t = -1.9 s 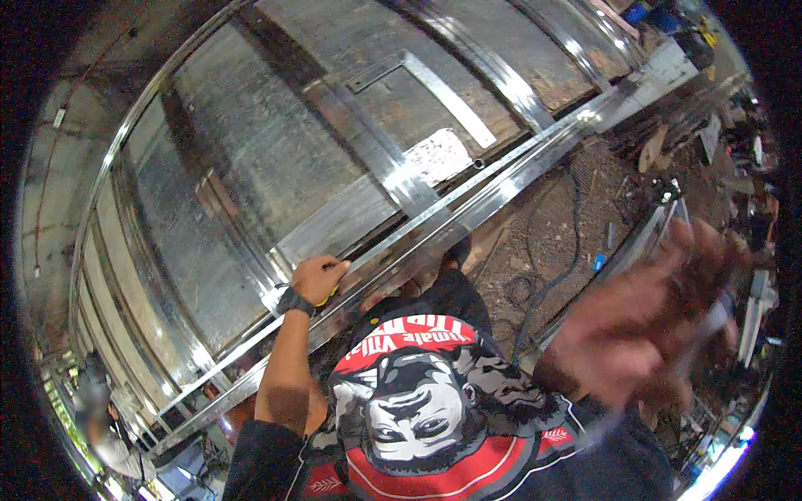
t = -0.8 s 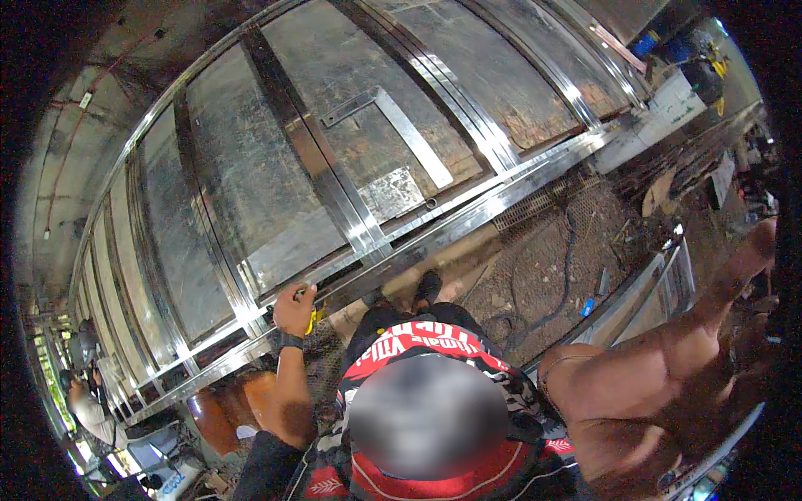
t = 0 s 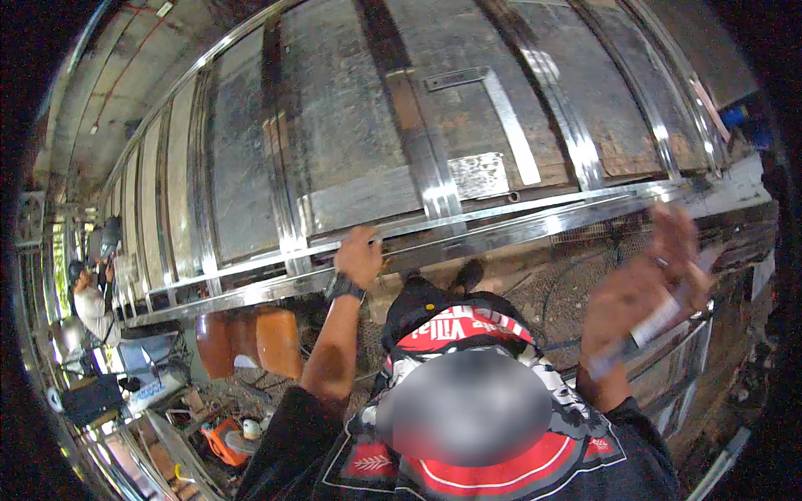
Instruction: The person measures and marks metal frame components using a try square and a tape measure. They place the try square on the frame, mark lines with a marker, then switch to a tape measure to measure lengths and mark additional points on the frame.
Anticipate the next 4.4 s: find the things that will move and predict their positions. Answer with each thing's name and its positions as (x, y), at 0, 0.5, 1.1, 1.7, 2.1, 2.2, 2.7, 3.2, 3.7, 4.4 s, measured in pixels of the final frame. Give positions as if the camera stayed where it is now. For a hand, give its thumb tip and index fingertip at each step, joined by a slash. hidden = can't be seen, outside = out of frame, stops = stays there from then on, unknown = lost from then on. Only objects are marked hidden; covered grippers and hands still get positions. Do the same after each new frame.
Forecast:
yellow and purple tape measure: (380, 266) (393, 254) (340, 250) (356, 290) (374, 270) (381, 265) (312, 255) (307, 250) (309, 250) (315, 249)
white marker pen: (652, 326) (547, 266) (534, 176) (523, 159) (456, 240) (420, 271) (457, 234) (438, 229) stops
left hand: (381, 243)/(375, 231) (410, 230)/(405, 231) (348, 215)/(354, 228) (364, 289)/(362, 280) (388, 274)/(372, 254) (394, 274)/(380, 250) (327, 258)/(325, 253) (320, 249)/(319, 246) (320, 249)/(319, 245) (326, 248)/(327, 243)
right hand: (660, 304)/(685, 259) (538, 232)/(562, 224) (521, 161)/(542, 153) (525, 148)/(536, 140) (440, 217)/(448, 209) (403, 258)/(412, 248) (431, 225)/(446, 218) (428, 220)/(436, 212) (427, 218)/(434, 211) (438, 220)/(439, 209)

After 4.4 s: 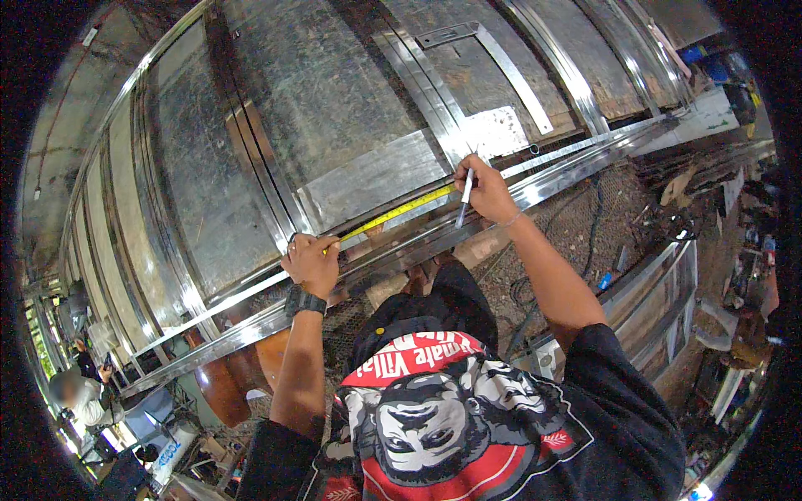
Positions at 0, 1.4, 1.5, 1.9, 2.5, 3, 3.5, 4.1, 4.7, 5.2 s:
yellow and purple tape measure: (323, 252) (307, 253) stops
white marker pen: (466, 195) (507, 221) (504, 224) (480, 229) (471, 227) (460, 229) (451, 232) (443, 229) stops
left hand: (334, 248)/(332, 241) (351, 235)/(349, 230) (351, 235)/(349, 230) (351, 234)/(349, 231) (354, 235)/(350, 232) (356, 235)/(352, 232) stops
right hand: (460, 187)/(461, 174) (474, 204)/(478, 200) (472, 207)/(478, 203) (449, 215)/(457, 210) (444, 213)/(451, 210) (432, 217)/(440, 212) (420, 222)/(428, 218) (410, 222)/(419, 218) stops

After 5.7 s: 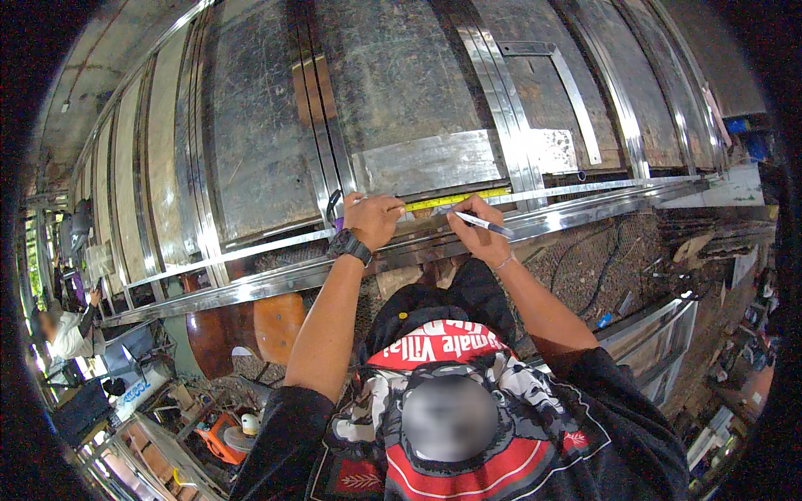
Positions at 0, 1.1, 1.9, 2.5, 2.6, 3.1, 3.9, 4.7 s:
white marker pen: (481, 223) (498, 224) (514, 239) (495, 250) (486, 237) (475, 221) stops
right hand: (450, 216)/(458, 212) (468, 212)/(476, 212) (484, 223)/(490, 221) (463, 235)/(472, 234) (454, 230)/(462, 228) (444, 216)/(452, 214) stops

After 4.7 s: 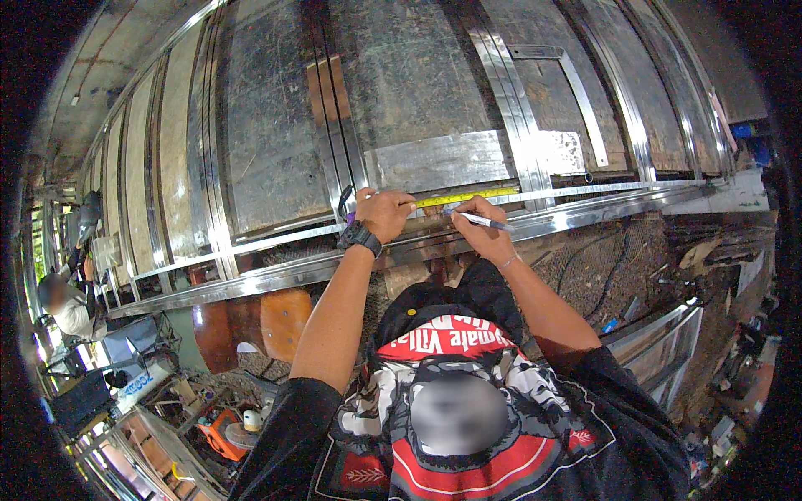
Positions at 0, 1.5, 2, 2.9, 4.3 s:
yellow and purple tape measure: (352, 215) (353, 216) (367, 224) (357, 199) hidden
white marker pen: (480, 220) (475, 219) (597, 238) (458, 217) hidden
steel try square: (578, 88) (578, 88) (578, 88) (578, 88) (597, 111)
left hand: (412, 207)/(410, 205) (413, 208)/(410, 205) (361, 191)/(349, 181) (369, 198)/(350, 181) (439, 149)/(434, 121)
right hand: (453, 216)/(460, 212) (450, 215)/(456, 213) (598, 212)/(585, 199) (434, 222)/(438, 217) (607, 151)/(621, 135)

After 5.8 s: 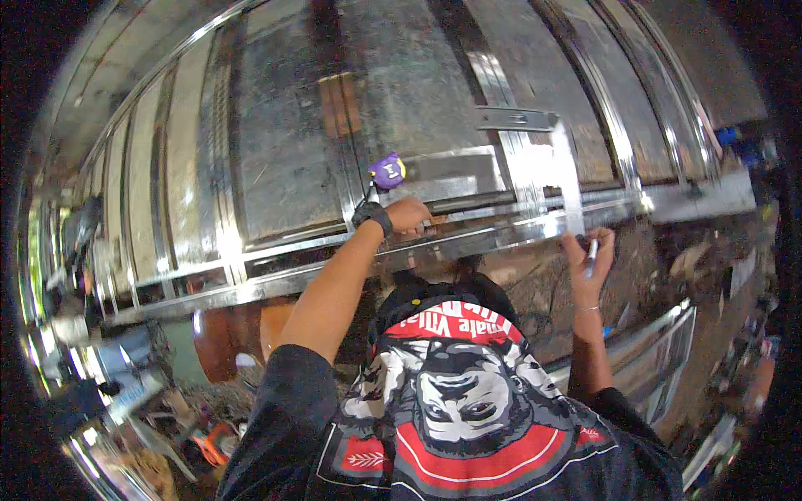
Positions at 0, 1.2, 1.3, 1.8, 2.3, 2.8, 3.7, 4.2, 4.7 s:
white marker pen: (591, 256) (472, 331) (467, 333) (475, 340) (476, 337) (489, 330) (473, 267) (463, 295) (453, 298)
steel try square: (565, 163) (463, 240) (460, 238) (470, 241) (469, 238) (466, 242) (459, 225) (465, 234) (453, 231)
left hand: (427, 223)/(426, 227) (444, 212)/(446, 217) (443, 213)/(445, 217) (458, 217)/(453, 218) (458, 217)/(451, 217) (459, 218)/(452, 218) (458, 219)/(452, 221) (459, 212)/(452, 220) (434, 209)/(448, 218)
right hand: (568, 235)/(589, 236) (454, 316)/(472, 316) (454, 315)/(470, 316) (466, 317)/(478, 321) (475, 315)/(486, 319) (486, 292)/(497, 291) (463, 242)/(468, 240) (463, 271)/(477, 271) (450, 272)/(464, 276)

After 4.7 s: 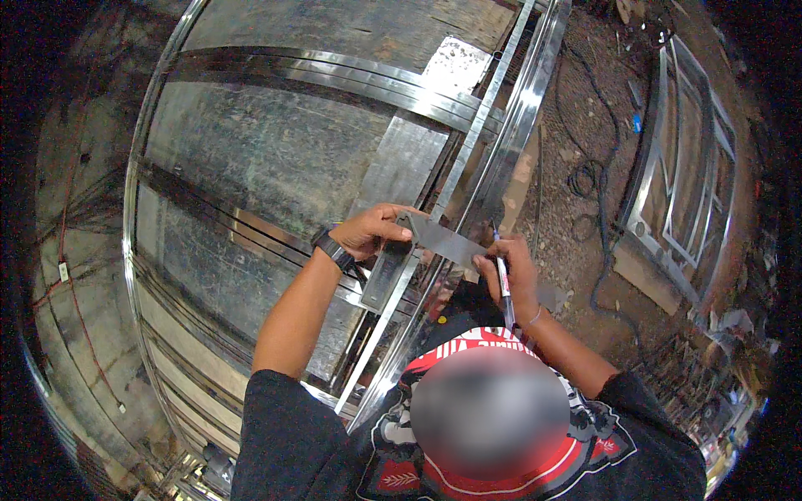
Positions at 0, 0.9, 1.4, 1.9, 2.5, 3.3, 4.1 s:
white marker pen: (504, 279) (506, 277) (505, 277) (502, 252) (483, 240) (496, 277) (491, 289)
left hand: (409, 236)/(428, 219) (420, 233)/(428, 220) (421, 229)/(427, 223) (422, 230)/(426, 220) (424, 231)/(429, 221) (414, 242)/(430, 217) (410, 253)/(424, 234)
right hand: (479, 261)/(493, 253) (481, 258)/(493, 249) (481, 258)/(494, 247) (469, 239)/(474, 231) (451, 231)/(455, 227) (477, 257)/(485, 246) (471, 269)/(478, 255)

